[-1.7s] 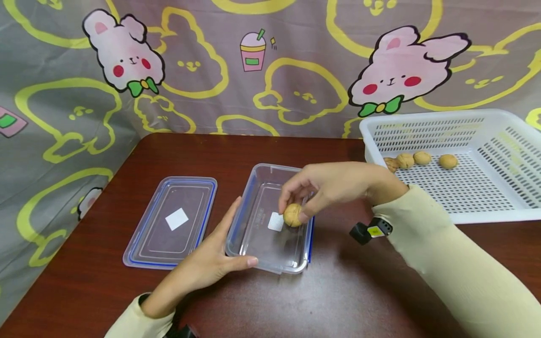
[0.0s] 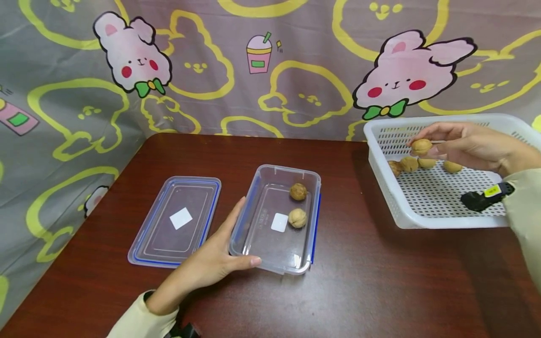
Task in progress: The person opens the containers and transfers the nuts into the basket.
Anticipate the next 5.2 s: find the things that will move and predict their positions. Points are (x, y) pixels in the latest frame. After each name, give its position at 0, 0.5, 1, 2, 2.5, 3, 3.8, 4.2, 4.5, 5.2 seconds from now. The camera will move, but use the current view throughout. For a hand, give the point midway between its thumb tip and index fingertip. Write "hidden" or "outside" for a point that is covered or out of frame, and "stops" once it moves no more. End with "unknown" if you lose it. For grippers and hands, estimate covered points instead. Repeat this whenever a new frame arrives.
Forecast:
tan walnut: (421, 146) (428, 159) (429, 169) (424, 174) stops
right hand: (423, 145) (428, 156) (430, 167) (423, 169) (427, 157) (421, 145) (384, 133) (351, 152) (322, 174) (289, 205)

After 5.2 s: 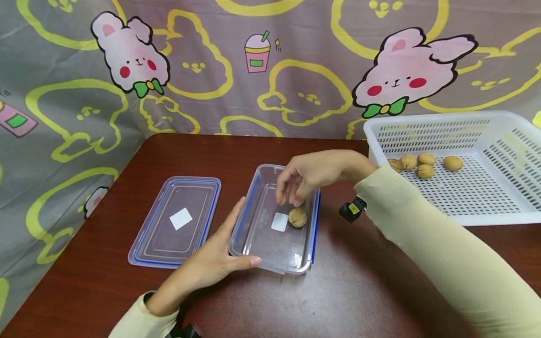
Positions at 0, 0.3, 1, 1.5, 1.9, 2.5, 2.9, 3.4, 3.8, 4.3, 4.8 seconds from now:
pale walnut: (298, 218) (298, 218) (301, 221) (301, 227) (300, 229) (297, 229) (296, 229) (290, 217) (304, 199) (358, 163) (405, 146)
right hand: (288, 205) (284, 213) (291, 226) (292, 232) (297, 233) (295, 233) (294, 233) (289, 221) (302, 201) (354, 161) (405, 144)

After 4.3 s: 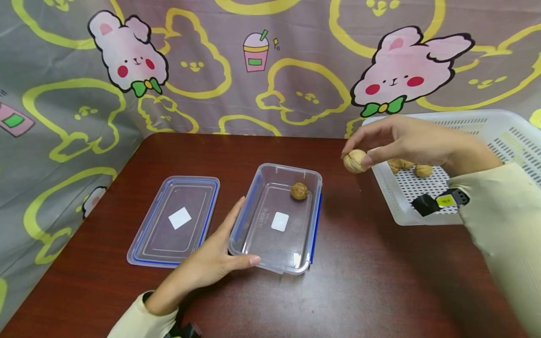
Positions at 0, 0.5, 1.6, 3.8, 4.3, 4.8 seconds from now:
pale walnut: (356, 161) (403, 145) (443, 161) (444, 172) stops
right hand: (352, 160) (403, 142) (440, 155) unknown

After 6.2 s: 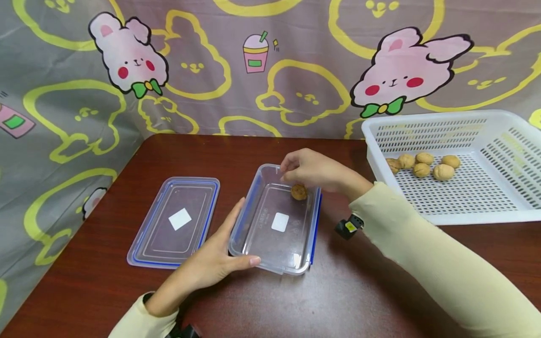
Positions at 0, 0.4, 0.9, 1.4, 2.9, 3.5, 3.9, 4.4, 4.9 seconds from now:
dark brown walnut: (298, 192) (290, 194) (275, 195) (267, 195) (277, 176) (342, 160) (395, 158) (410, 166) (412, 176)
right hand: (281, 178) (277, 184) (271, 192) (265, 195) (274, 176) (339, 157) (392, 155) (405, 163) (409, 173)

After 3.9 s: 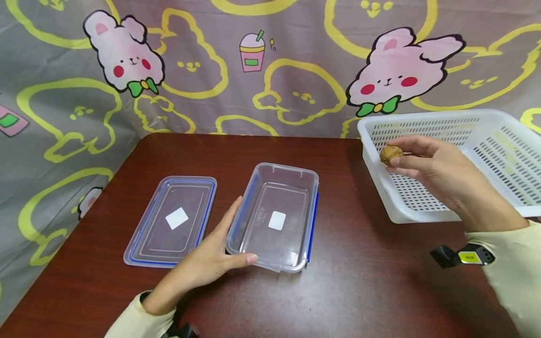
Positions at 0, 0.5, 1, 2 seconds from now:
dark brown walnut: (391, 156) (405, 164) (407, 174) (405, 180)
right hand: (387, 153) (400, 162) (404, 171) (405, 177)

